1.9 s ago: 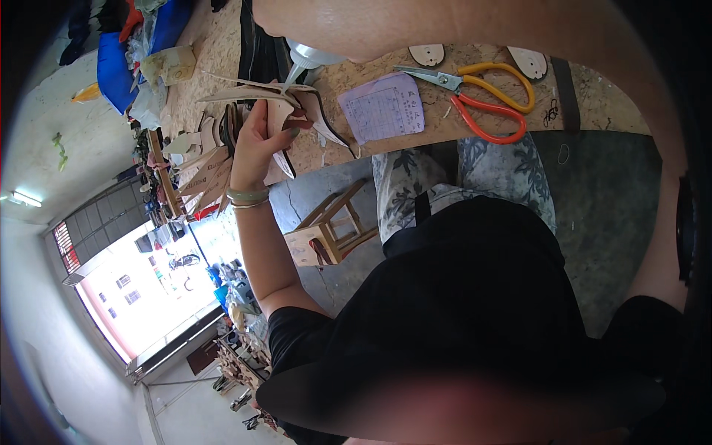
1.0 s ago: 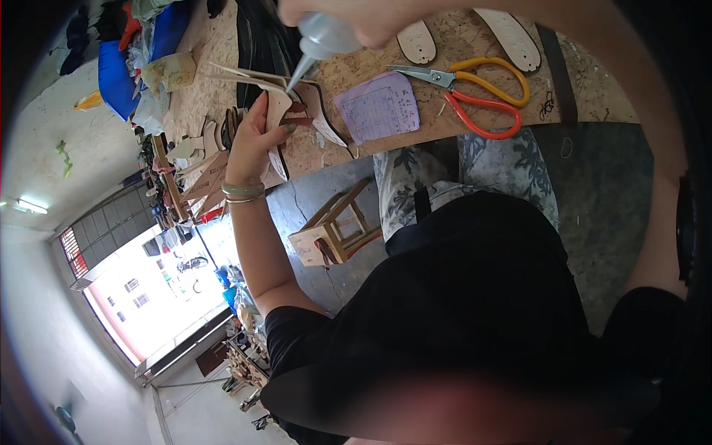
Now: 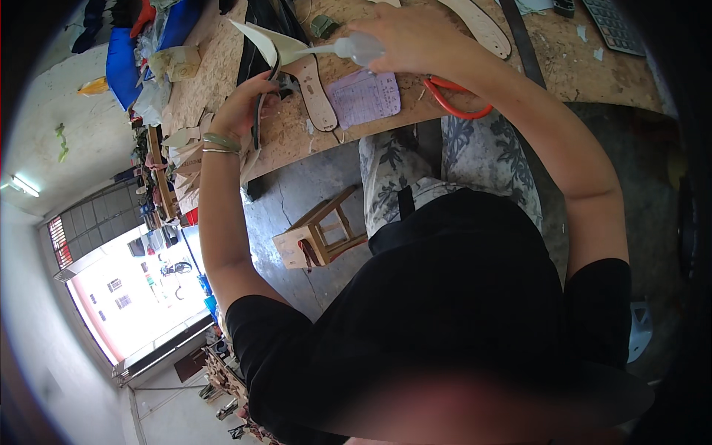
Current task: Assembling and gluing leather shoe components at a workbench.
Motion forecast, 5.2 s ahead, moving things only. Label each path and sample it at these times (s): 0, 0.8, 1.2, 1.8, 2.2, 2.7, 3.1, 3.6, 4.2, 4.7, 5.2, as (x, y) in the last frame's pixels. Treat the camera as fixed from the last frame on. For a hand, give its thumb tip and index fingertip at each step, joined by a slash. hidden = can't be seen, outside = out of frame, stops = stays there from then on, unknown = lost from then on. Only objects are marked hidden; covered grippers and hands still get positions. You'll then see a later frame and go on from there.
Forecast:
clear plastic glue bottle: (359, 48) (299, 48) (289, 48) (282, 44) (294, 41) (309, 37) (335, 45) (310, 55) (291, 69) (302, 76) (302, 77)
beige pointed shoe insole: (267, 72) (258, 102) (258, 103) (258, 99) (258, 97) (253, 95) (255, 83) (256, 84) (249, 87) (242, 93) (199, 88)
left hand: (271, 81)/(282, 74) (253, 99)/(264, 98) (254, 97)/(267, 99) (255, 94)/(259, 90) (253, 93)/(259, 90) (251, 85)/(259, 83) (251, 72)/(261, 75) (250, 78)/(259, 80) (243, 82)/(252, 85) (235, 85)/(244, 83) (190, 78)/(203, 70)
right hand: (384, 58)/(376, 37) (328, 47)/(316, 34) (315, 44)/(303, 33) (300, 42)/(288, 35) (293, 44)/(282, 34) (333, 40)/(327, 26) (325, 54)/(320, 25) (298, 66)/(299, 33) (302, 89)/(294, 54) (304, 89)/(293, 56) (304, 88)/(294, 59)

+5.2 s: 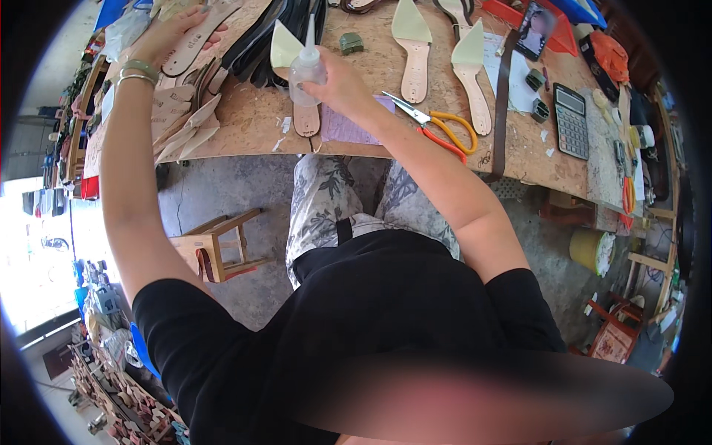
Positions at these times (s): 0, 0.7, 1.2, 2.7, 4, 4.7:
clear plastic glue bottle: (307, 75) (473, 86) (570, 158) (576, 163) stops
beige pointed shoe insole: (204, 29) (289, 45) (351, 62) (410, 89) (617, 164) (636, 187)
beige pointed shoe insole: (300, 95) (300, 95) (300, 95) (300, 95) (309, 74) (296, 76)
left hand: (207, 13)/(219, 14) (293, 63)/(291, 44) (352, 83)/(345, 64) (412, 124)/(396, 92) (308, 112)/(286, 95) (298, 101)/(268, 84)
right hand: (302, 85)/(308, 55) (463, 99)/(480, 73) (565, 158)/(588, 158) (437, 193)/(443, 163) (597, 210)/(598, 201) (612, 226)/(615, 217)

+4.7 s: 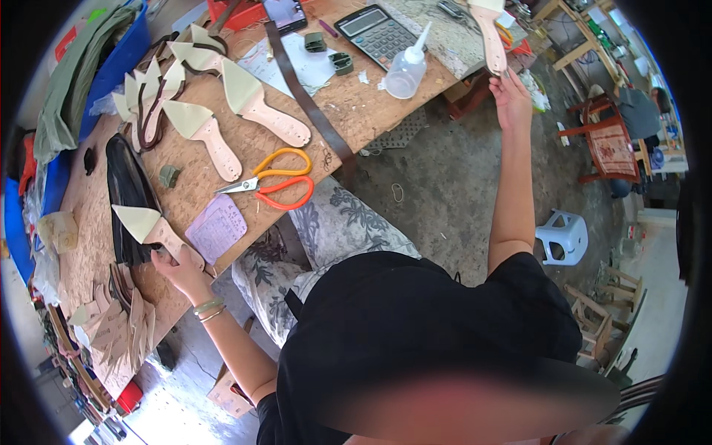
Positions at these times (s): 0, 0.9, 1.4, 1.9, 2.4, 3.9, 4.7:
beige pointed shoe insole: (487, 22) (331, 34) (181, 262) (200, 288) (166, 273) stops
beige pointed shoe insole: (161, 234) (153, 293) (158, 357) (166, 324) (200, 259) (238, 219) (241, 214)
left hand: (181, 246)/(155, 251) (180, 268)/(172, 258) (178, 344)/(167, 324) (195, 302)/(205, 277) (244, 252)/(258, 242) (224, 177)/(216, 173) (228, 172)/(211, 152)
right hand: (504, 76)/(500, 64) (408, 99)/(393, 80) (243, 265)/(230, 262) (212, 277)/(218, 277) (232, 241)/(245, 257) (270, 196)/(263, 212) (273, 191)/(267, 210)

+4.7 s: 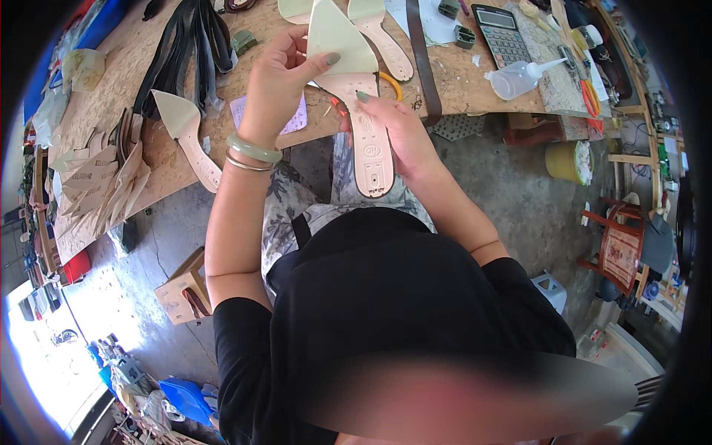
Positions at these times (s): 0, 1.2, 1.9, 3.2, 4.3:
beige pointed shoe insole: (355, 92) (353, 94) (333, 95) (294, 110) (321, 107)
dark brown leather strip: (423, 61) (423, 61) (423, 61) (415, 53) (425, 96)
left hand: (335, 57)/(322, 32) (294, 41)/(310, 35) (296, 100)/(332, 88) (307, 123)/(316, 107) (329, 113)/(347, 103)
right hand: (365, 100)/(347, 116) (359, 104)/(339, 112) (344, 109)/(328, 116) outside (446, 48)/(432, 36)

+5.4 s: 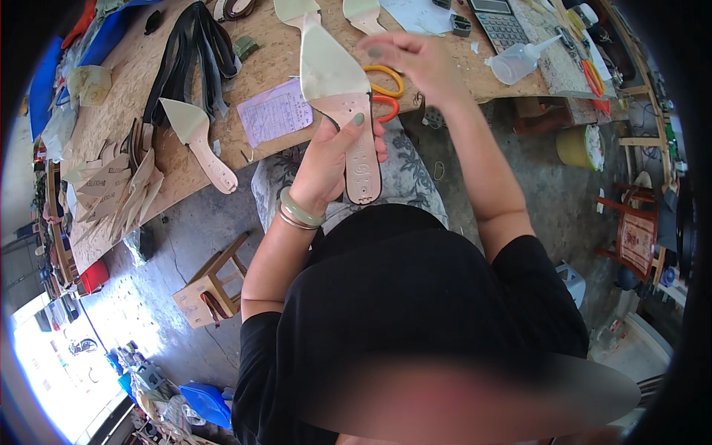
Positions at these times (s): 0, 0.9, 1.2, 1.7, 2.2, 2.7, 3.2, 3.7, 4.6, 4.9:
beige pointed shoe insole: (346, 109) (357, 110) (350, 102) (333, 95) (345, 97) (329, 97) (327, 101) (328, 98) (322, 115) (333, 114)
dark brown leather strip: (423, 106) (410, 109) (409, 111) (402, 81) (390, 89) (421, 84) (426, 93) (440, 94) (405, 110) (404, 109)
left hand: (360, 118)/(368, 111) (364, 112)/(382, 106) (342, 99)/(365, 94) (316, 74)/(353, 79) (327, 78)/(357, 79) (302, 79)/(337, 79) (298, 83)/(333, 81) (300, 85)/(332, 83) (300, 97)/(329, 97) (317, 100)/(338, 94)
right hand: (363, 58)/(356, 54) (352, 69)/(349, 63) (351, 58)/(343, 53) (387, 38)/(377, 18) (363, 53)/(353, 48) (423, 40)/(418, 29) (438, 62)/(433, 48) (460, 65)/(458, 54) (398, 100)/(393, 95) (398, 98)/(391, 89)

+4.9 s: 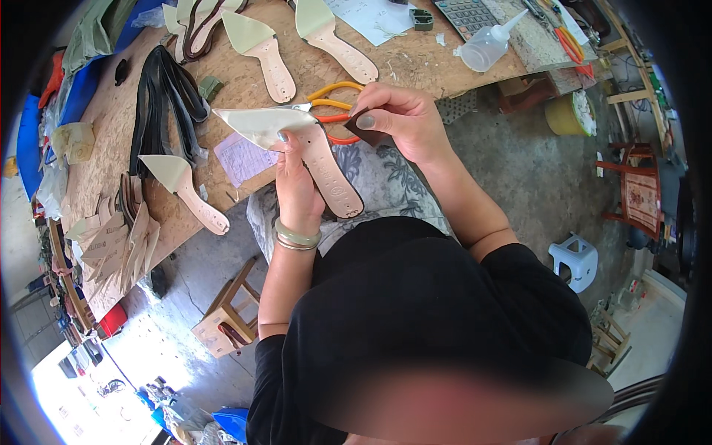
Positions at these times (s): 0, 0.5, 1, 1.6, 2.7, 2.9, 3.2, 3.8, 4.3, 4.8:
beige pointed shoe insole: (305, 142) (310, 141) (310, 138) (309, 148) (306, 140) (312, 140) (315, 141) (319, 141) (319, 143) (283, 136)
dark brown leather strip: (368, 131) (386, 107) (361, 115) hidden (340, 143) (351, 123) (342, 121) (341, 125) (352, 131) (292, 103)
left hand: (286, 133)/(307, 121) (286, 133)/(312, 127) (288, 128)/(311, 119) (288, 136)/(309, 124) (288, 125)/(317, 124) (292, 125)/(319, 122) (296, 126)/(326, 124) (299, 131)/(319, 124) (302, 130)/(323, 123) (258, 127)/(285, 112)
right hand: (361, 120)/(353, 111) (370, 73)/(365, 67) (341, 88)/(333, 79) unknown

